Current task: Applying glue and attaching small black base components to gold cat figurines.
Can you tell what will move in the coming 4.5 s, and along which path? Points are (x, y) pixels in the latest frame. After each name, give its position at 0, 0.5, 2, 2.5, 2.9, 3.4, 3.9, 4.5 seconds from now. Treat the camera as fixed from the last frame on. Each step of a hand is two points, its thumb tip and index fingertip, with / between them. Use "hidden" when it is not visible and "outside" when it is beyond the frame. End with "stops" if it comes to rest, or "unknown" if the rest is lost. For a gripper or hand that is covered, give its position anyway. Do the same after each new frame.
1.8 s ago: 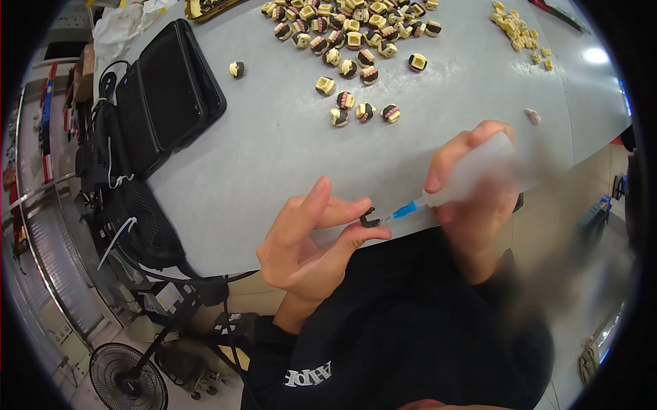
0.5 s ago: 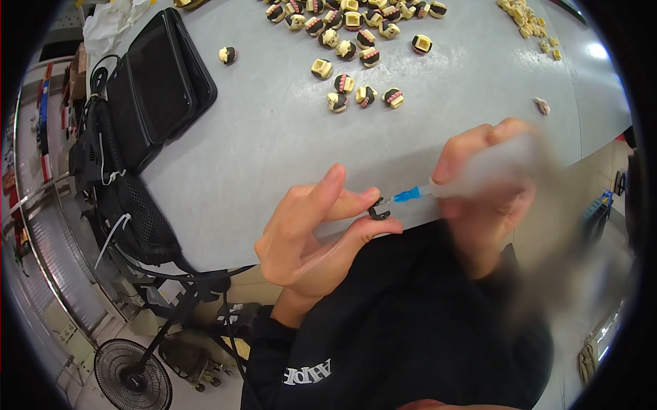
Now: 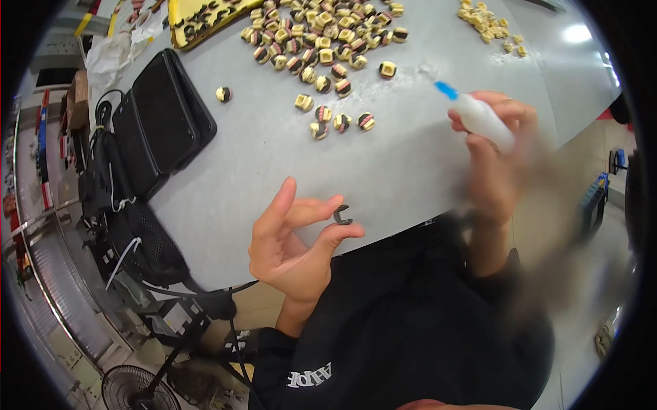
glue bottle with blue nozzle: (483, 121) (457, 115) stops
black C-shaped base piece: (340, 215) (327, 216) (367, 248) (375, 254) (398, 231) (385, 253) hidden hidden
gold cat figurine: hidden hidden (379, 242) (386, 254) (399, 238) (387, 255) (394, 244) hidden
left hand: (351, 219)/(289, 178) (337, 217)/(278, 184) (377, 244)/(346, 225) (387, 259)/(363, 233) (380, 274)/(346, 238) (379, 262)/(374, 256) (382, 249)/(388, 241) (220, 242)/(253, 195)
right hand: (473, 134)/(490, 104) (493, 102)/(510, 79) (387, 255)/(371, 231) (391, 269)/(367, 219) (400, 248)/(389, 188) (390, 269)/(411, 217) (393, 262)/(423, 208) (342, 129)/(333, 97)

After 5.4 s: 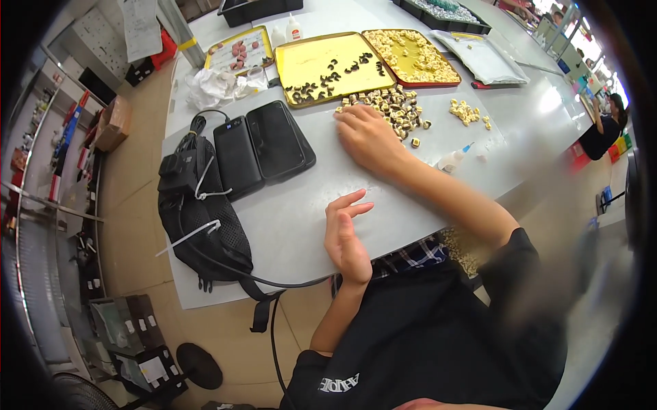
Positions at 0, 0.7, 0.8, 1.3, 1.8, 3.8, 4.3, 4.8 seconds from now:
bunch of black base pieces: (322, 85) (322, 85) (322, 85) (322, 85) (326, 85) (356, 71) (386, 67) (373, 56)
left hand: (341, 217)/(366, 209) (279, 87)/(281, 80) (275, 93)/(278, 85) (294, 100)/(295, 92) (284, 105)/(284, 99) (327, 93)/(326, 81) (375, 76)/(374, 68) (363, 59)/(364, 52)
right hand: (344, 142)/(334, 126) (479, 194)/(483, 196) (493, 174)/(500, 174) (492, 141)/(494, 131) (483, 134)/(481, 126) unknown

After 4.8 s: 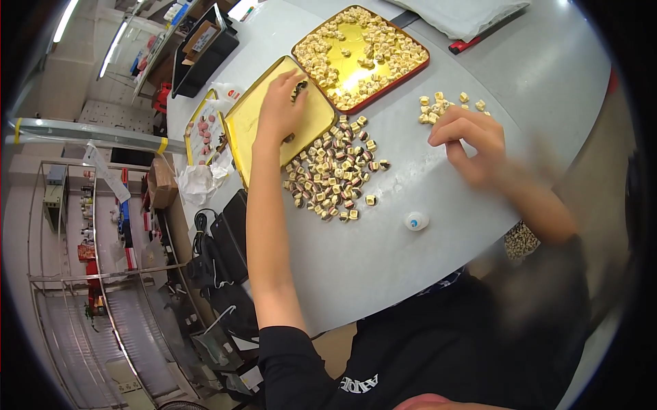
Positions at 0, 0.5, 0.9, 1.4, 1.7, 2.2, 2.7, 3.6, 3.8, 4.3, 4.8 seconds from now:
bunch of black base pieces: (298, 94) (281, 126) (293, 119) (295, 113) (292, 112) (288, 112) (283, 108) (236, 129) (224, 167) (288, 244) (317, 244)
left hand: (300, 90)/(298, 80) (285, 142)/(264, 108) (309, 130)/(287, 94) (309, 111)/(305, 101) (306, 108)/(298, 108) (298, 105)/(290, 111) (290, 100)/(285, 110) (220, 109)/(224, 119) (200, 146)/(204, 157) (273, 228)/(286, 241) (296, 230)/(307, 237)

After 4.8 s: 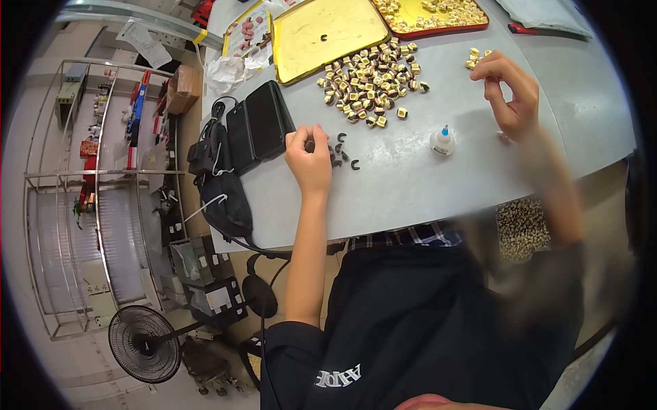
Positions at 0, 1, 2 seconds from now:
left hand: (316, 129)/(323, 140) (327, 38)/(320, 33) (315, 204)/(308, 192)
right hand: (494, 76)/(481, 76) (493, 79)/(482, 75) (361, 199)/(362, 153)

